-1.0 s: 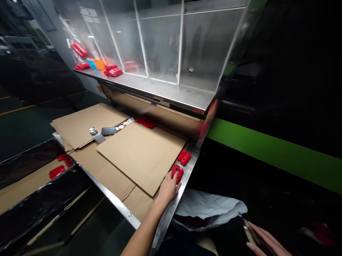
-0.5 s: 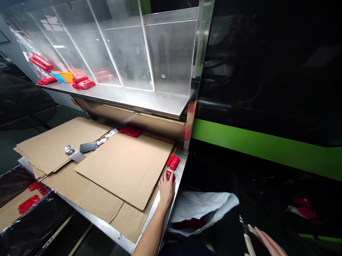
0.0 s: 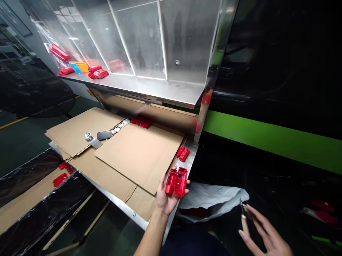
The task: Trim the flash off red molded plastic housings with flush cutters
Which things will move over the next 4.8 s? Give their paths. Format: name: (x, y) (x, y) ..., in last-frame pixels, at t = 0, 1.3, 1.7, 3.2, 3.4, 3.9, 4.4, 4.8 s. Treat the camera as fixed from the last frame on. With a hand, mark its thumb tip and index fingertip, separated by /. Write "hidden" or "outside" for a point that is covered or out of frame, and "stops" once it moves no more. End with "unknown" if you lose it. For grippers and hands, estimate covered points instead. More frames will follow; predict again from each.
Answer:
red plastic housing: (176, 182) (171, 214) (180, 220) (179, 211) (180, 210) (173, 219) (166, 231) (167, 231)
flush cutters with cream handles: (244, 214) (239, 213) hidden (203, 211) (216, 203) (192, 234) (170, 251) (168, 252)
left hand: (168, 172)/(179, 168) (154, 198)/(169, 177) (164, 202)/(177, 183) (166, 196)/(175, 180) (166, 200)/(181, 184) (152, 203)/(179, 182) (150, 203)/(182, 190) (152, 200)/(185, 191)
right hand: (244, 231)/(248, 207) (239, 232)/(241, 204) unknown

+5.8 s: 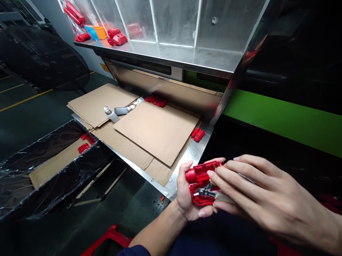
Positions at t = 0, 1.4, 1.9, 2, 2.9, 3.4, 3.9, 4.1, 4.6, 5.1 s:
red plastic housing: (205, 183) (206, 168) (208, 166) (199, 167) (191, 163) (201, 168) (202, 170) stops
flush cutters with cream handles: (210, 193) (222, 193) (224, 176) (234, 173) (288, 158) (233, 155) (207, 155) (207, 155) (206, 157) (206, 158)
left hand: (190, 158)/(223, 160) (203, 167)/(202, 147) (208, 170)/(199, 146) (197, 168)/(192, 147) (178, 164)/(172, 137) (201, 179)/(180, 140) (198, 184)/(182, 142) (199, 183)/(183, 142) (201, 186)/(182, 143) (201, 183)/(186, 147)
right hand: (218, 198)/(212, 178) (220, 191)/(219, 188) (234, 172)/(233, 169) unknown

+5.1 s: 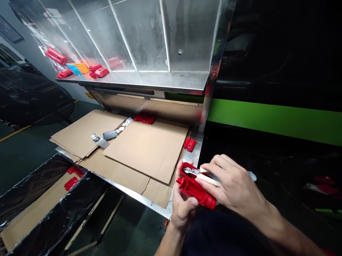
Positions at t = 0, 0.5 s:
red plastic housing: (196, 186) (198, 198)
flush cutters with cream handles: (197, 172) (207, 164)
left hand: (195, 200)/(178, 164) (177, 189)/(204, 182)
right hand: (201, 178)/(203, 173) (203, 171)/(205, 162)

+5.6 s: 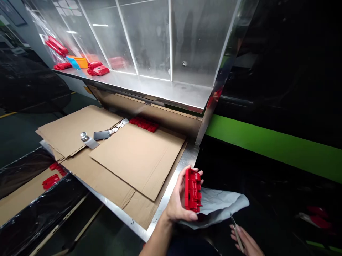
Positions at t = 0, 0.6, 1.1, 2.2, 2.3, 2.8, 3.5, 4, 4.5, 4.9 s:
red plastic housing: (193, 190) (176, 200) (171, 209) (181, 223) (181, 222) (181, 220) (183, 219) (181, 215) (192, 221) (193, 219)
flush cutters with cream handles: hidden (214, 227) (221, 223) (212, 229) (213, 228) (213, 226) (212, 225) (220, 221) (208, 204) (202, 201)
left hand: (193, 221)/(190, 167) (142, 202)/(183, 175) (135, 212)/(180, 180) outside/(183, 182) outside/(183, 181) outside/(183, 185) outside/(185, 185) outside/(182, 180) outside/(187, 183) outside/(186, 184)

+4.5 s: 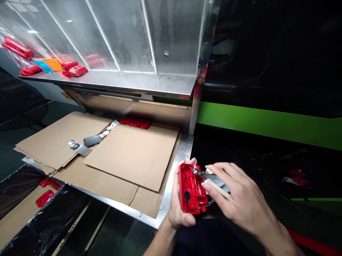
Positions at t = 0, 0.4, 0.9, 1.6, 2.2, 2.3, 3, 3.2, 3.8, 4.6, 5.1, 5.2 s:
red plastic housing: (192, 189) (193, 189) (193, 188) (194, 189) (208, 212) (207, 213) (207, 214) (213, 221) (166, 193) (173, 201) (170, 204) (169, 205)
flush cutters with cream handles: (204, 176) (199, 175) (199, 176) (198, 185) (214, 186) (210, 191) (216, 204) (225, 217) (242, 157) (176, 197) (170, 199) (170, 198)
left hand: (189, 226)/(184, 162) (200, 231)/(183, 164) (210, 231)/(179, 166) (218, 226)/(181, 173) outside/(197, 177) outside/(198, 179) (201, 219)/(197, 189) (202, 223)/(201, 195) (136, 195)/(166, 175) (149, 187)/(182, 180) stops
right hand: (207, 183)/(207, 170) (203, 182)/(204, 171) (202, 182)/(202, 171) (200, 189)/(202, 183) (207, 184)/(207, 182) (207, 183)/(206, 185) (215, 198)/(212, 204) (217, 204)/(217, 211) (238, 160)/(240, 156) (185, 205)/(181, 181) (172, 201)/(171, 183) (173, 201)/(173, 184)

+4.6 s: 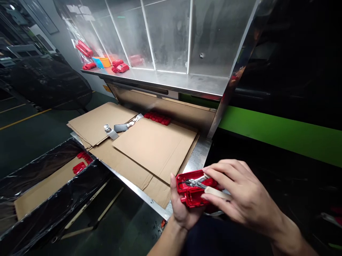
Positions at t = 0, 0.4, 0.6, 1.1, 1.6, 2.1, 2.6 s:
red plastic housing: (194, 188) (191, 190) (191, 191) (193, 191) (196, 194) (197, 193) (201, 190)
flush cutters with cream handles: (200, 184) (194, 185) (194, 184) (194, 185) (197, 185) (199, 186) (210, 189)
left hand: (172, 172)/(205, 172) (174, 172)/(204, 172) (175, 172)/(204, 172) (177, 172)/(204, 173) (181, 173)/(209, 182) (180, 172)/(210, 177) (196, 215)/(203, 165)
right hand: (208, 194)/(207, 171) (196, 187)/(196, 172) (197, 187)/(197, 173) (197, 188)/(197, 174) (200, 188)/(200, 178) (201, 191)/(202, 173) (201, 196)/(205, 197)

